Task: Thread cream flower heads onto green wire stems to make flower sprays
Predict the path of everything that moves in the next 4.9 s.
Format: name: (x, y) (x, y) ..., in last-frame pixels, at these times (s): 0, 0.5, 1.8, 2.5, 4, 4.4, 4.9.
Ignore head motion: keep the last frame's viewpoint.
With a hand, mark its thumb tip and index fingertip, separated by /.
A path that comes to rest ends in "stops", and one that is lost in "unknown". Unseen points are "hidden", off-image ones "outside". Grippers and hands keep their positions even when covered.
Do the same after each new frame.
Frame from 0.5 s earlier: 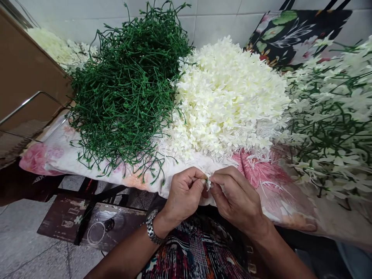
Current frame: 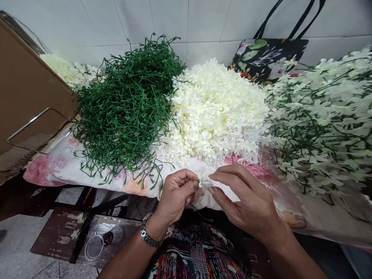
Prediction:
green wire stem: (198, 183) (196, 182) (185, 191) (158, 171) (188, 157) (187, 157) (181, 155)
cream flower head: (205, 182) (199, 182) (174, 190) (167, 172) (181, 159) (179, 158) (169, 158)
cream flower head: hidden hidden hidden hidden (198, 166) (197, 163) (191, 155)
left hand: (203, 181)/(197, 184) (203, 178)/(198, 186) (187, 192)/(191, 190) (168, 172)/(170, 169) (197, 160)/(196, 158) (198, 155)/(194, 155) (191, 154)/(184, 154)
right hand: (215, 186)/(210, 182) (205, 181)/(200, 185) (198, 192)/(190, 191) (189, 166)/(190, 174) (205, 175)/(198, 179) (204, 177)/(197, 180) (208, 169)/(200, 173)

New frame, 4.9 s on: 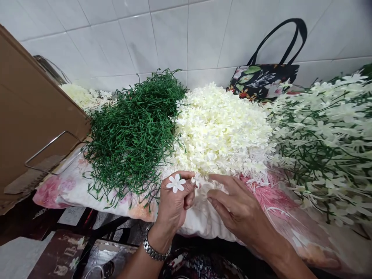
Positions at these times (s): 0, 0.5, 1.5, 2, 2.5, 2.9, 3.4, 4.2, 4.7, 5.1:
green wire stem: (188, 180) (186, 187) (187, 201) (187, 200) (190, 202) (189, 202) (200, 212) (217, 216) (199, 223) (204, 217)
cream flower head: (176, 183) (173, 189) (183, 210) (182, 209) (186, 214) (184, 212) (189, 219) (201, 220) (207, 228) (211, 223)
cream flower head: (198, 180) (194, 188) (203, 204) (205, 206) (206, 206) (206, 205) (221, 209) (233, 214) (224, 216) (220, 213)
left hand: (198, 180)/(192, 177) (196, 189)/(190, 186) (204, 203)/(205, 200) (208, 206)/(206, 202) (207, 206)/(208, 204) (209, 207)/(206, 204) (214, 217)/(213, 209) (224, 218)/(228, 223) (217, 219)/(228, 227) (218, 217)/(222, 223)
right hand: (217, 194)/(209, 198) (223, 192)/(217, 195) (211, 203)/(210, 206) (212, 204)/(213, 206) (212, 206)/(211, 207) (215, 215)/(215, 199) (226, 210)/(226, 215) (239, 213)/(238, 217) (231, 216)/(232, 221) (227, 212)/(226, 217)

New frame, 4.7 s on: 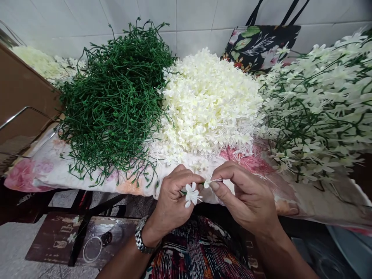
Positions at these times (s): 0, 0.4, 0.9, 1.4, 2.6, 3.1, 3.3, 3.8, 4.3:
green wire stem: (184, 191) (190, 186) (190, 186) (193, 181) (187, 176) (186, 178) (193, 174) (192, 180) (196, 174)
cream flower head: (192, 194) (197, 190) (195, 190) (189, 187) (190, 182) (191, 181) (184, 178) (187, 187) (192, 183)
cream flower head: (208, 182) (206, 181) (203, 176) (201, 179) (197, 168) (196, 167) (201, 173) (206, 177) (204, 172)
left hand: (202, 186)/(212, 191) (203, 185)/(207, 189) (202, 182)/(202, 189) (201, 181)/(199, 186) (189, 177)/(192, 182) (193, 177)/(192, 182) (195, 176)/(200, 177) (196, 180)/(202, 185) (198, 176)/(202, 179)
right hand: (215, 181)/(215, 186) (211, 180)/(210, 184) (208, 177)/(206, 183) (207, 176)/(206, 181) (203, 169)/(199, 174) (201, 170)/(197, 175) (207, 173)/(203, 177) (212, 180)/(210, 179) (213, 173)/(209, 177)

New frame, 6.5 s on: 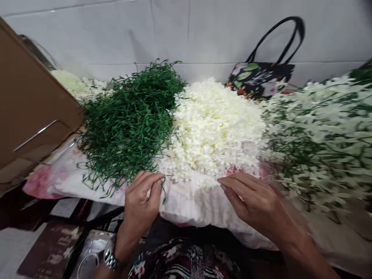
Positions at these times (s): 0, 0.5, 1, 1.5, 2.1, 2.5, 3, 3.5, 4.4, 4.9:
green wire stem: (163, 186) (160, 184) (160, 181) (162, 180) (183, 181) (184, 188) (183, 183) (215, 199) (206, 188) (205, 188)
cream flower head: hidden hidden hidden hidden hidden hidden hidden hidden (206, 181) (212, 185)
left hand: (157, 181)/(166, 180) (151, 183)/(156, 188) (152, 181)/(157, 183) (149, 180)/(156, 179) (152, 182)/(158, 180) (178, 184)/(183, 191) (172, 182)/(179, 184) (187, 194)/(195, 179) (204, 183)/(208, 184) (204, 184)/(209, 190)
right hand: (225, 184)/(219, 186) (186, 183)/(184, 188) (168, 186)/(170, 192) (178, 185)/(179, 190) (202, 182)/(204, 192) (198, 189)/(201, 200) (201, 186)/(203, 197) (231, 200)/(230, 211) (231, 180)/(229, 187) (228, 190)/(222, 193)

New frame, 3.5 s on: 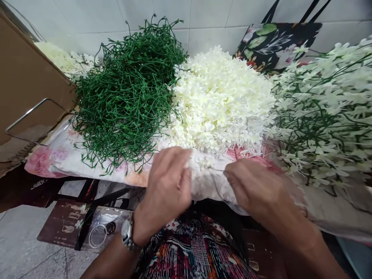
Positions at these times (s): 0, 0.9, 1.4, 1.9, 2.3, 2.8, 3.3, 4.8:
green wire stem: (214, 174) (205, 165) (204, 165) (209, 182) (201, 179) (193, 173) (199, 173) (200, 176)
cream flower head: hidden (205, 159) (212, 161) (216, 167) (213, 172) (207, 173) (212, 175) (207, 175)
left hand: (185, 169)/(194, 154) (203, 161)/(207, 161) (204, 161)/(207, 167) (205, 171)/(215, 176) (204, 172)/(212, 173) (204, 171)/(205, 174) (206, 173)/(208, 174) (203, 174)/(201, 188)
right hand: (230, 174)/(228, 184) (231, 158)/(229, 165) (227, 166)/(221, 168) (223, 167)/(218, 173) (222, 174)/(216, 178) (210, 182)/(213, 159) (217, 175)/(213, 176) (215, 173)/(211, 179)

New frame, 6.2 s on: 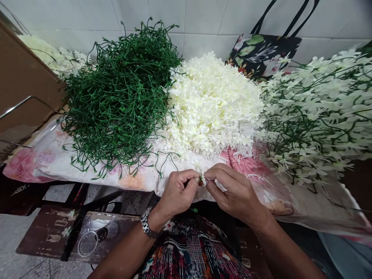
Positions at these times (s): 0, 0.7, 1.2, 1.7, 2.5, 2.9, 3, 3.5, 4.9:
green wire stem: (196, 183) (184, 188) (186, 193) (178, 176) (188, 161) (172, 169) (170, 170) (173, 177) (181, 179)
cream flower head: (203, 178) (183, 185) (166, 191) (168, 182) (180, 162) (164, 168) (162, 168) (165, 179) (168, 185)
cream flower head: hidden hidden (197, 165) (197, 165) (200, 163) (188, 175) (186, 176) (191, 183) (206, 178)
left hand: (197, 178)/(195, 192) (186, 173)/(184, 183) (187, 197)/(182, 198) (187, 180)/(190, 182) (199, 164)/(198, 163) (188, 178)/(183, 173) (187, 179)/(182, 175) (192, 181)/(186, 182) (190, 180)/(202, 177)
right hand: (210, 178)/(205, 184) (209, 187)/(205, 181) (196, 201)/(185, 200) (206, 165)/(201, 166) (230, 159)/(228, 165) (220, 179)/(216, 183) (215, 183)/(212, 186) (197, 183)/(194, 186) (211, 179)/(210, 180)

